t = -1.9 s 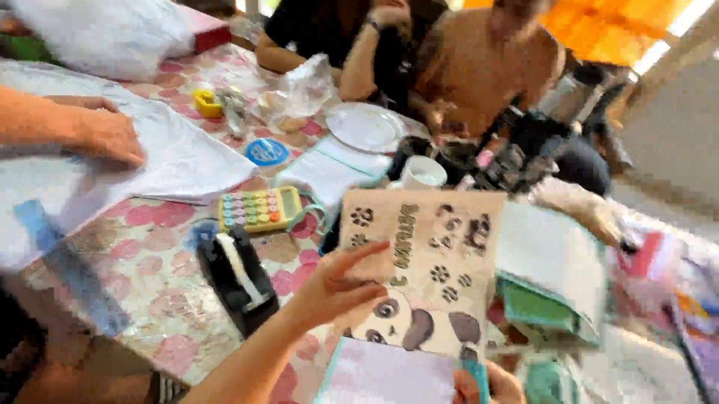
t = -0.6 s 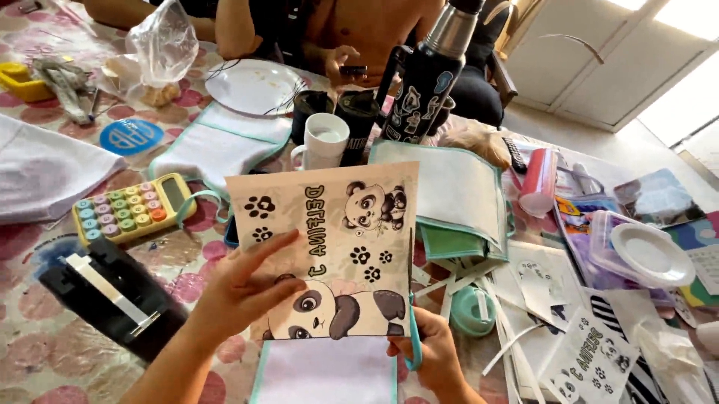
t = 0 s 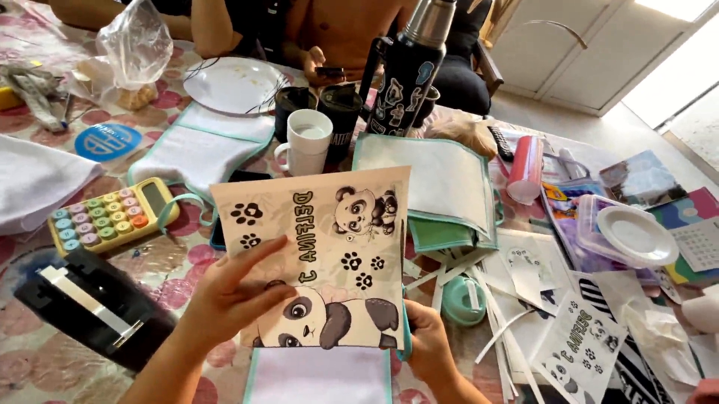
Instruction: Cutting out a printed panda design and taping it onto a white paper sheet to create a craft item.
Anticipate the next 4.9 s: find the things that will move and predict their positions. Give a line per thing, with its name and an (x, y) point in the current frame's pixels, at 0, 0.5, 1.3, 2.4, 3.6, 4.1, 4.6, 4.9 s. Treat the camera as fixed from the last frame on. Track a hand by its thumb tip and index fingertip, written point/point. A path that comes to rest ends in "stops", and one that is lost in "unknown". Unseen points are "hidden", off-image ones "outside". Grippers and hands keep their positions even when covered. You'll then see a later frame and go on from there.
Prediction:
printed panda design sheet: (318, 260) (324, 271) (336, 286) (354, 328) (262, 188) (293, 196) (291, 192) (287, 199)
turquoise-handled scissors: (404, 322) (409, 317) (416, 312) (465, 261) (380, 298) (383, 298) stops
left hand: (287, 297)/(285, 244) (293, 303)/(294, 249) (301, 314)/(307, 260) (318, 323)/(332, 266) (261, 247)/(254, 220) (265, 245)/(261, 213) (265, 247)/(260, 212) (264, 260)/(261, 220)
right hand: (373, 332)/(372, 312) (383, 326)/(378, 319) (388, 319)/(388, 314) (417, 284)/(438, 250) (371, 320)/(369, 330) unknown

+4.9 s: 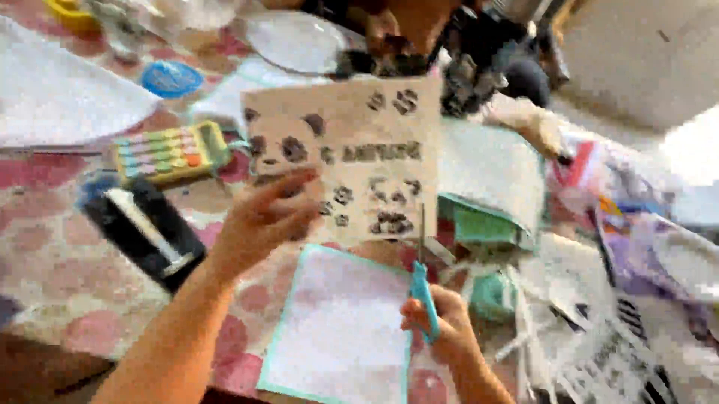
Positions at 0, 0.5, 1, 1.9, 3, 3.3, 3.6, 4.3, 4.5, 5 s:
printed panda design sheet: (344, 160) (347, 162) (349, 164) (357, 177) (384, 211) (382, 211) (386, 221) (395, 244) (395, 243) (398, 250)
turquoise-handled scissors: (421, 281) (428, 278) (427, 278) (430, 280) (447, 282) (448, 284) (451, 287) (464, 283) (462, 283) (511, 253)
left hand: (312, 217)/(314, 177) (317, 217)/(322, 181) (320, 220)/(324, 180) (325, 230)/(331, 188) (341, 253)/(352, 209) (342, 256)/(354, 213) (345, 261)/(358, 218) (351, 274)/(368, 236) (352, 275)/(369, 234) (355, 280)/(374, 244)
right hand: (409, 302)/(405, 312) (417, 300)/(409, 309) (416, 301)/(408, 310) (412, 300)/(414, 312) (420, 294)/(421, 307) (422, 298)/(425, 305) (422, 305)/(427, 301) (434, 287)/(433, 277) (434, 282)/(435, 279) (480, 266)/(477, 275)

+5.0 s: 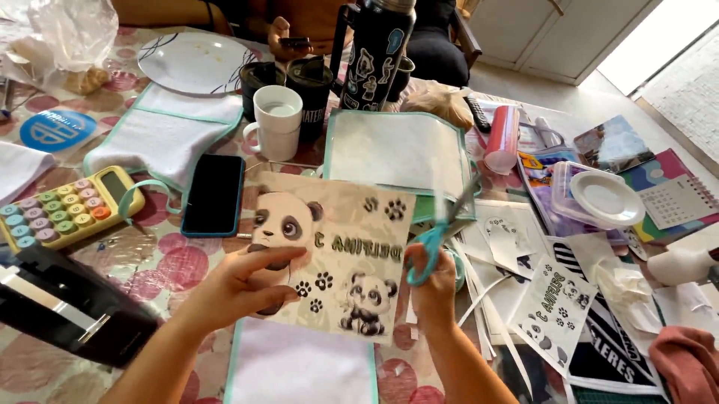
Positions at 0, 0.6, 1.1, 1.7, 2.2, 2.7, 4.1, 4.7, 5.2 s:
printed panda design sheet: (329, 257) (342, 230) (255, 186) (249, 183) (245, 183) (251, 186) (265, 197) (278, 206) (291, 219)
turquoise-handled scissors: (438, 232) (449, 236) (370, 261) (364, 279) (365, 282) (365, 282) (371, 282) (379, 284) (386, 288)
left hand: (292, 298)/(304, 257) (294, 281)/(280, 219) (251, 240)/(249, 221) (236, 243)/(221, 196) (237, 243)/(220, 197) (239, 247)/(223, 200) (246, 256)/(232, 207) (257, 264)/(246, 216) (265, 274)/(257, 223)
right hand: (413, 252)/(413, 260) (407, 242)/(433, 225) (358, 281)/(355, 284) (357, 302)/(352, 313) (361, 305)/(352, 315) (360, 305)/(353, 314) (356, 301)/(360, 312) (359, 296)/(364, 307) (362, 295)/(368, 303)

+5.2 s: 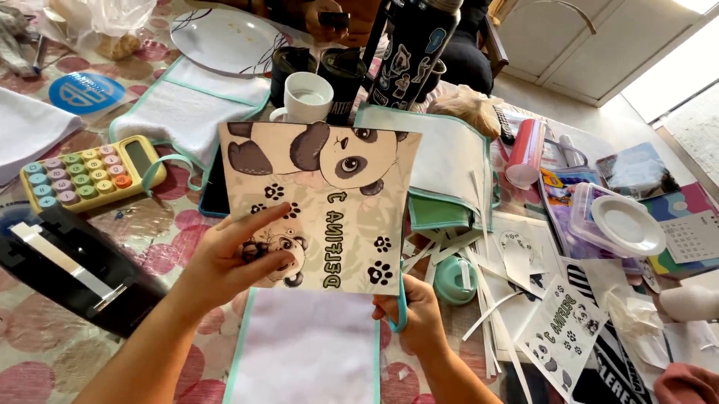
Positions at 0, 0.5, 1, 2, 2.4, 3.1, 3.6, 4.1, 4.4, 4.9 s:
printed panda design sheet: (319, 209) (329, 223) (337, 235) (353, 249) (272, 198) (260, 343) outside (352, 390) (357, 343) (284, 334)
turquoise-handled scissors: (401, 290) (406, 289) (411, 285) (434, 254) (447, 270) (452, 377) (451, 373) stops
left hand: (287, 261)/(285, 209) (295, 270)/(296, 218) (301, 279)/(306, 226) (310, 285)/(318, 234) (251, 283)/(230, 215) outside/(240, 343) outside/(244, 391) outside/(204, 397) (197, 396)/(204, 391) (246, 368)/(260, 327)
right hand: (377, 293)/(381, 302) (379, 306)/(386, 300) (388, 293)/(389, 294) (405, 269)/(409, 270) (449, 300)/(457, 302) outside/(464, 399) (363, 382)/(361, 355) (352, 340)/(346, 331) (348, 335)/(351, 327) (337, 318)/(344, 327)

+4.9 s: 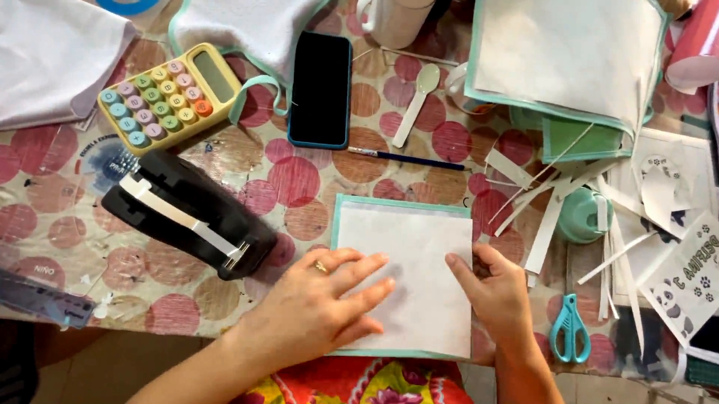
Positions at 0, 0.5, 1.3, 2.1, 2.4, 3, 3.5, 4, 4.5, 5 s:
left hand: (382, 326)/(389, 284) (364, 283)/(367, 248) (358, 282)/(366, 245) (362, 279)/(359, 245) (362, 280)/(353, 250) (361, 284)/(340, 244) (336, 274)/(327, 257) (329, 271)/(329, 257) (330, 271)/(335, 254) (341, 281)/(343, 253)
right hand: (450, 260)/(457, 268) (453, 258)/(456, 262) (448, 261)/(468, 235) (452, 265)/(473, 238) (444, 275)/(476, 241) (456, 268)/(466, 251) (467, 266)/(471, 261) (469, 265)/(471, 261) (463, 263)/(466, 258) (457, 264)/(467, 249)

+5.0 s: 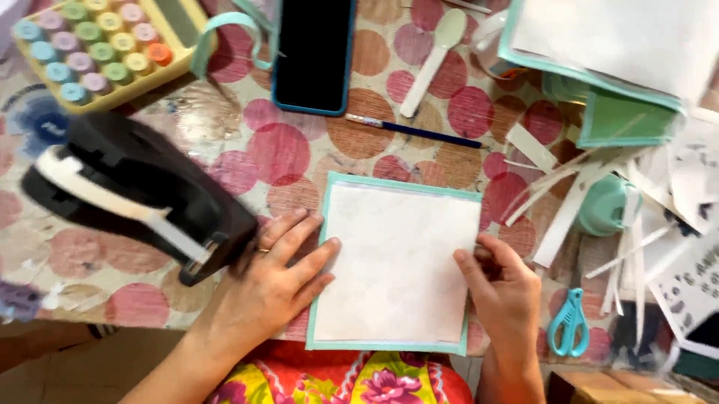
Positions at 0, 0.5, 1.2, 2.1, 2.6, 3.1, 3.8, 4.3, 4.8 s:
left hand: (332, 274)/(335, 243) (331, 274)/(339, 244) (333, 274)/(341, 244) (336, 274)/(330, 230) (340, 282)/(337, 231) (342, 282)/(324, 219) (335, 279)/(331, 243) (335, 275)/(332, 236) (338, 275)/(337, 235)
right hand: (462, 254)/(474, 238) (453, 257)/(472, 241) (475, 269)/(479, 242) (466, 268)/(482, 243) (464, 266)/(473, 247) (464, 268)/(472, 253) (455, 268)/(467, 247) (456, 286)/(481, 261) (445, 296)/(469, 268)

